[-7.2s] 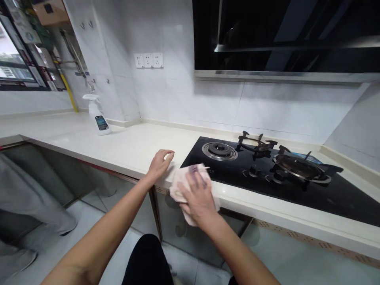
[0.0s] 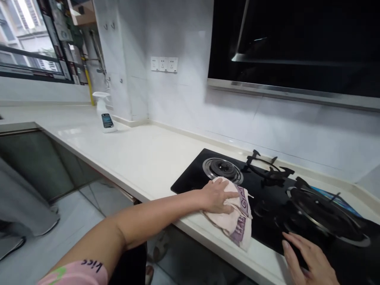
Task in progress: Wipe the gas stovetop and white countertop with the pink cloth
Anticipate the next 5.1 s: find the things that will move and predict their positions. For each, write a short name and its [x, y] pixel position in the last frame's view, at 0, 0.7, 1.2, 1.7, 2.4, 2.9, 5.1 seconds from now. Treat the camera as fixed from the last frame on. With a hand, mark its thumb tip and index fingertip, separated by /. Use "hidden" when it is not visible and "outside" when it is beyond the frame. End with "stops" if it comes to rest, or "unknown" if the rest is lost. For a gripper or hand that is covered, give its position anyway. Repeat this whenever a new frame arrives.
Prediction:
pink cloth with purple band: [232, 210] [246, 198] [228, 210] [184, 176] [154, 177] [183, 210] [167, 207]
left hand: [236, 212]/[239, 195] [250, 201]/[253, 192] [227, 211]/[235, 200] [184, 174]/[187, 165] [163, 179]/[159, 172] [186, 206]/[188, 207] [168, 211]/[170, 196]
right hand: [283, 247]/[281, 236] [276, 245]/[274, 236] [277, 247]/[277, 236] [274, 246]/[274, 234] stops

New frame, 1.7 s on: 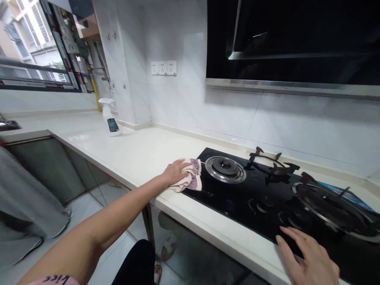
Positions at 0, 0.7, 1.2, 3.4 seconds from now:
pink cloth with purple band: [187, 175] [158, 176] [185, 206] [171, 205]
left hand: [186, 173]/[190, 164] [166, 178]/[162, 172] [188, 203]/[190, 204] [172, 208]/[173, 195]

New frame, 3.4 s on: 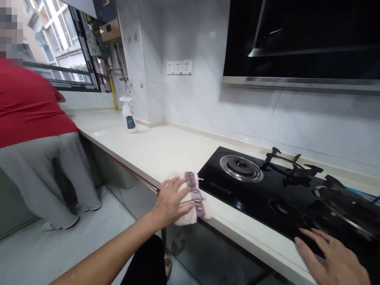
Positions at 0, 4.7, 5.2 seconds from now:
pink cloth with purple band: [189, 198] [209, 212] [230, 230]
left hand: [190, 201]/[191, 189] [219, 232]/[216, 213] [229, 248]/[232, 202]

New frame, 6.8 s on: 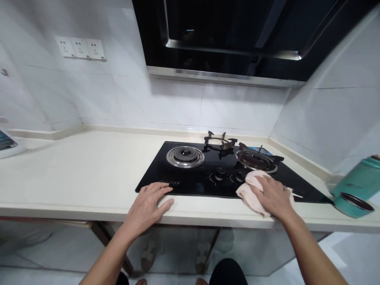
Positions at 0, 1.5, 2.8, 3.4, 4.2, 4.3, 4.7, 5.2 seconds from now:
pink cloth with purple band: [258, 192] hidden [254, 182] [241, 171] [235, 167] [236, 167] [265, 190] [279, 197]

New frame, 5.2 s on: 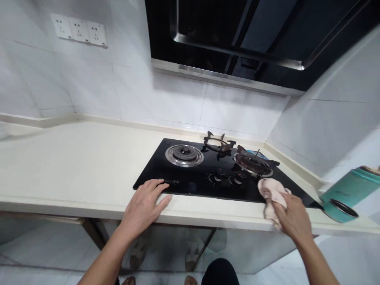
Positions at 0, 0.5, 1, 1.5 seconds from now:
pink cloth with purple band: [274, 199] [171, 207] [265, 218] [269, 214]
left hand: [169, 195]/[169, 186] [161, 187]/[164, 183] [169, 194]/[168, 185] [170, 193]/[169, 185]
right hand: [274, 200]/[275, 194] [166, 217]/[167, 199] [268, 230]/[268, 220] [268, 213]/[272, 206]

